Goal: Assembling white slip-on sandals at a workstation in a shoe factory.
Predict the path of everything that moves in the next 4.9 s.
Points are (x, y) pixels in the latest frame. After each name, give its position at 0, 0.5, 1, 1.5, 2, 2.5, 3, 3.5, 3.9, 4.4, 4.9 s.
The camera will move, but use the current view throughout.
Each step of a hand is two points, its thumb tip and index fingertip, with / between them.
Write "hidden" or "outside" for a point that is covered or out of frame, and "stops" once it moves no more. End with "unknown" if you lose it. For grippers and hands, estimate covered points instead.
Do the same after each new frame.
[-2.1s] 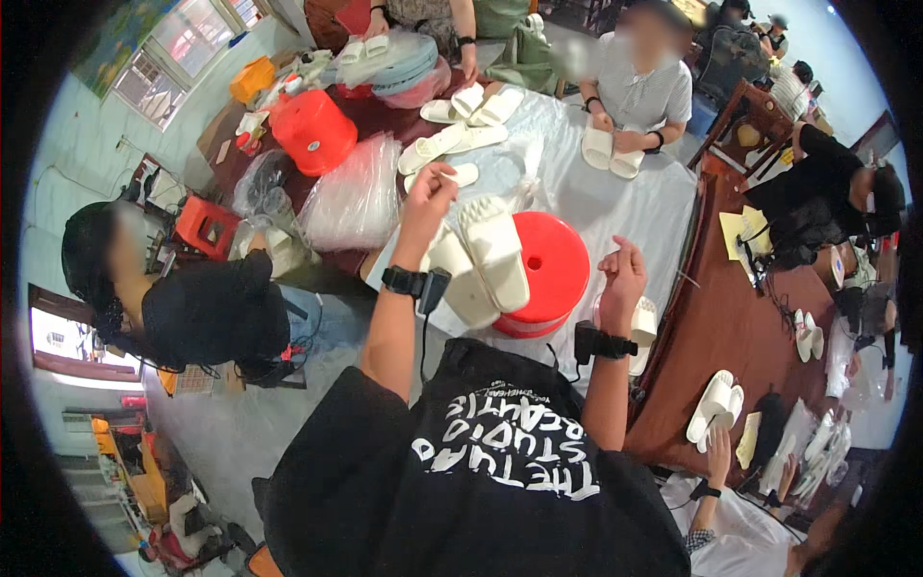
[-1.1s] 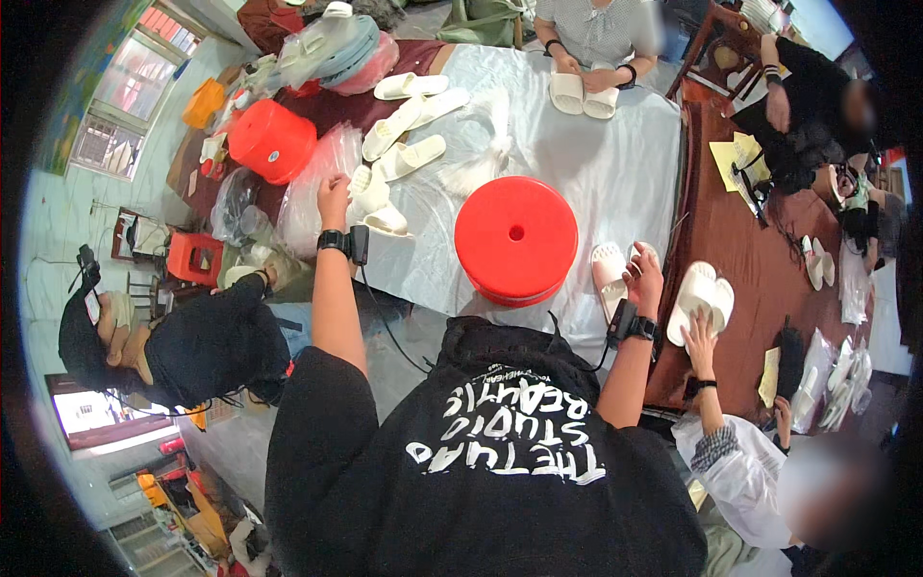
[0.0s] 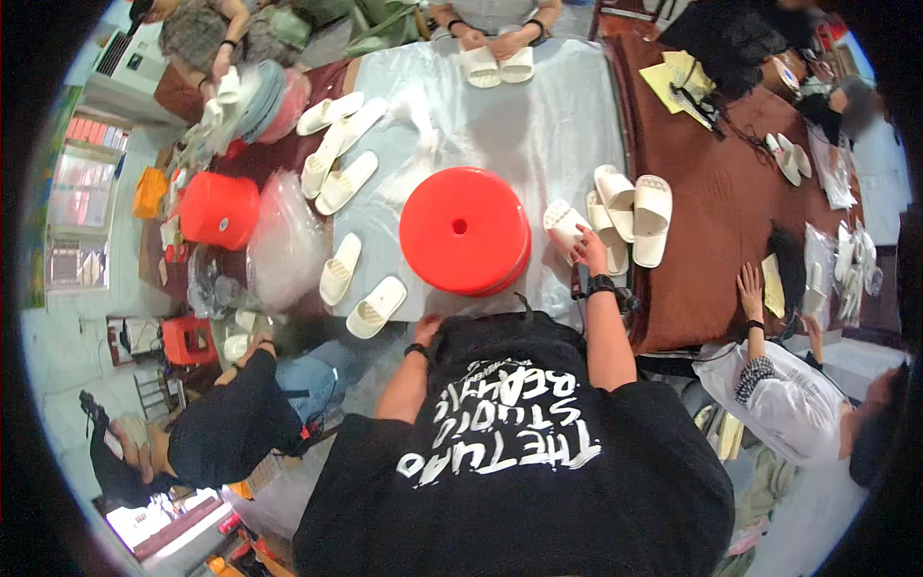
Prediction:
white slide sandal: (565, 228) (565, 192) (458, 249) (463, 269) stops
white slide sandal: (609, 239) (597, 185) (495, 168) (487, 178) stops
left hand: (437, 314)/(439, 312) (428, 323)/(428, 317) (437, 316)/(438, 312) (386, 276)/(392, 274) (368, 215)/(372, 209) (429, 202)/(431, 178) (438, 204)/(439, 184) (434, 192)/(431, 185) (409, 202)/(404, 203) (404, 247)/(399, 245) (414, 256)/(414, 258)
right hand: (585, 228)/(576, 224) (594, 179)/(582, 173) (469, 246)/(461, 252) (453, 261)/(446, 265) (555, 208)/(552, 205) (542, 206)/(535, 202) (505, 209)/(498, 203) (504, 205)/(502, 200) (523, 220)/(523, 217) (510, 231)/(513, 232) (480, 234)/(475, 231)

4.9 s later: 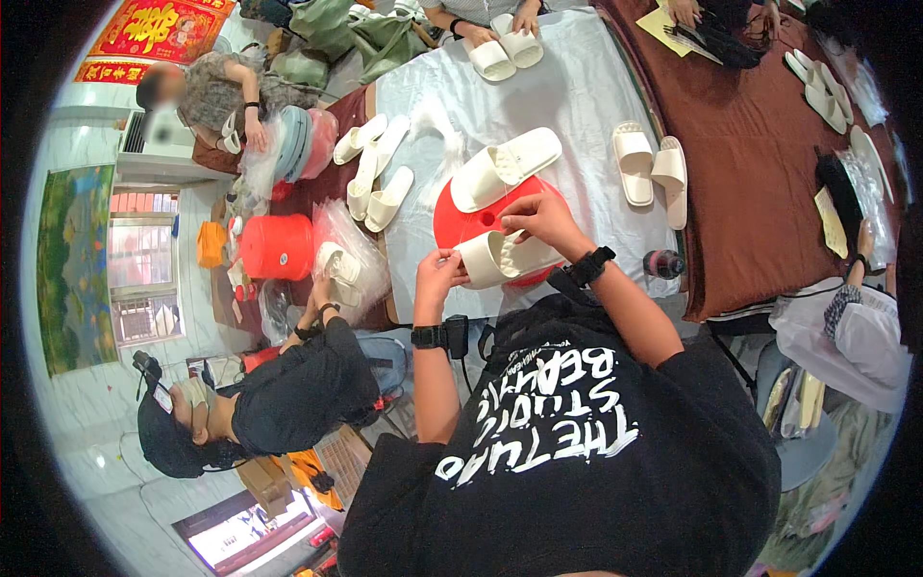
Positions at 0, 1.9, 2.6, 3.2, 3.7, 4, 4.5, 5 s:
white slide sandal: (505, 257) (522, 243) (524, 243) stops
left hand: (456, 252)/(457, 254) (454, 248)/(463, 246) (455, 242)/(459, 240) stops
right hand: (507, 219)/(504, 218) (476, 250)/(474, 247) (474, 251)/(474, 244) (473, 247)/(474, 244) (476, 235)/(478, 230) (475, 240)/(476, 236) stops

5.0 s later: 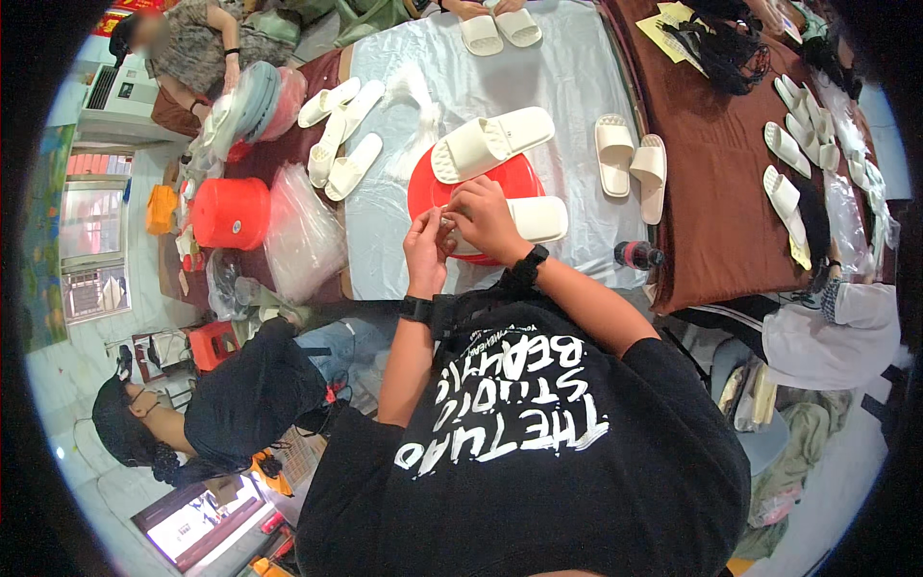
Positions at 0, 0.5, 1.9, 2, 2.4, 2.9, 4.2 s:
white slide sandal: (515, 222) (509, 225) (498, 226) (498, 226) (479, 236) (484, 232) (499, 227)
right hand: (455, 215)/(457, 212) (454, 214)/(459, 212) (455, 221)/(459, 216) (454, 220)/(459, 215) (482, 184)/(481, 173) (724, 539)/(749, 535) (495, 253)/(485, 199)

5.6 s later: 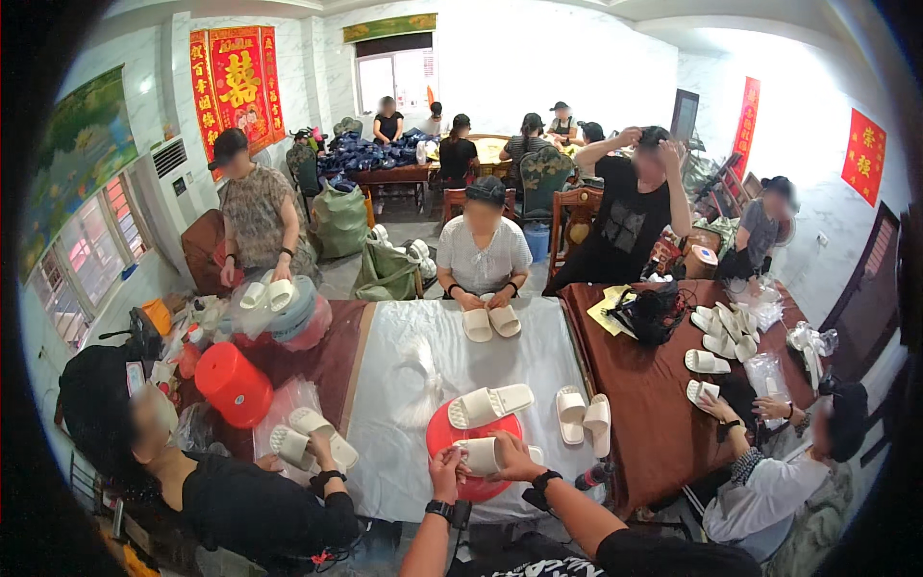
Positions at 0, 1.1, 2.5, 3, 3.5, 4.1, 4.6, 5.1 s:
white slide sandal: (487, 457) (467, 455) (486, 451) (486, 451) (486, 451) (486, 451) (489, 453) (477, 451)
left hand: (456, 452)/(457, 450) (424, 439)/(430, 447) (447, 555)/(445, 556) outside/(439, 576) outside (434, 570)/(437, 570) (429, 575)/(433, 575) outside
right hand: (488, 480)/(491, 433) (473, 468)/(489, 435) (569, 574)/(566, 576) (606, 554)/(608, 557) (548, 528)/(547, 528) (538, 528)/(537, 530) (516, 436)/(523, 424) (462, 425)/(476, 409)

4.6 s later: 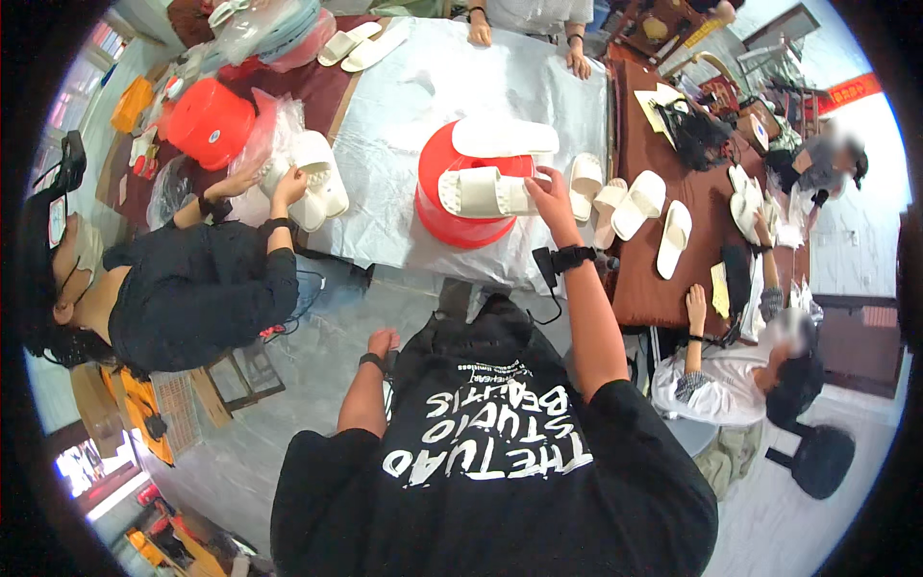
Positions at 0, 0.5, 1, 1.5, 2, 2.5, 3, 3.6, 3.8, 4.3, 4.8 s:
white slide sandal: (490, 193) (478, 188) (404, 162) (385, 160) (380, 184) stops
white slide sandal: (505, 138) (492, 136) (385, 132) (349, 140) (360, 154) stops
white slide sandal: (639, 203) (639, 203) (639, 203) (639, 203) (639, 203) (639, 203) (623, 211) (646, 181) (654, 160) (532, 148) (466, 188)
white slide sandal: (674, 238) (674, 238) (674, 238) (674, 238) (674, 238) (674, 238) (674, 238) (655, 191) (650, 137) (544, 137) (534, 151)
left hand: (393, 330)/(396, 329) (396, 348)/(400, 346) (411, 385)/(416, 381) (445, 400)/(443, 398) (435, 404)/(442, 405) (385, 331)/(389, 333) (421, 286)/(422, 290) (419, 290)/(422, 292) (415, 277)/(419, 278) (416, 272)/(420, 272) (419, 282)/(422, 283)
right hand: (528, 182)/(538, 172) (469, 151)/(490, 138) (393, 94)/(394, 89) (340, 124)/(337, 123) (371, 135)/(364, 137) (591, 155)/(589, 152) (649, 205)/(636, 206) (668, 187)/(672, 184) (676, 172)/(677, 164) (567, 149)/(559, 132) (495, 193)/(481, 178)

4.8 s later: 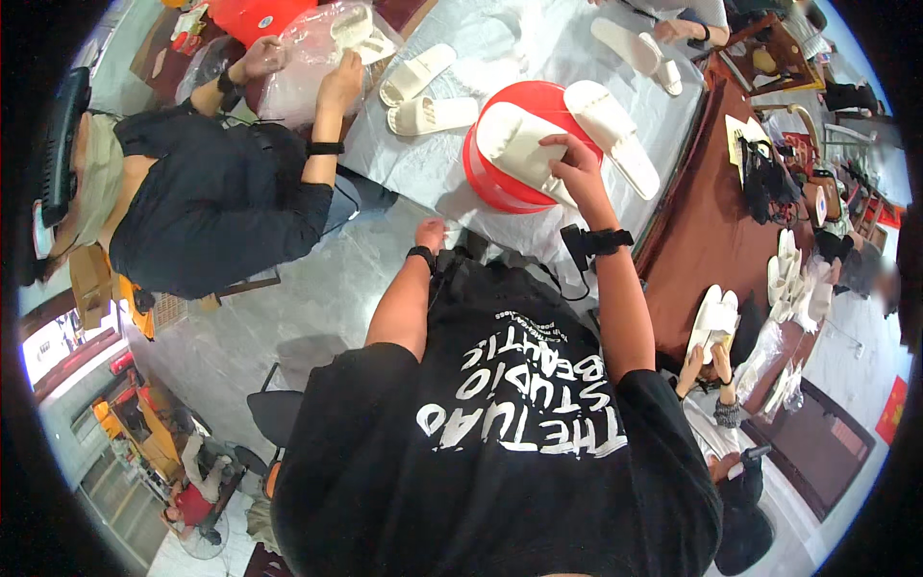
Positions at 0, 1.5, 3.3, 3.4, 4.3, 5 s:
white slide sandal: (610, 137) (589, 126) (589, 126) (589, 126) (589, 126) (574, 120)
left hand: (442, 220)/(444, 221) (453, 220)/(457, 221) (426, 155)/(431, 160) (419, 153)/(424, 157) (631, 186)/(638, 176) (541, 93)/(546, 88)
right hand: (555, 166)/(544, 146) (454, 223)/(454, 209) (659, 269)/(651, 241) (661, 266)/(654, 239) (629, 197)/(649, 177) (592, 148)/(593, 147)

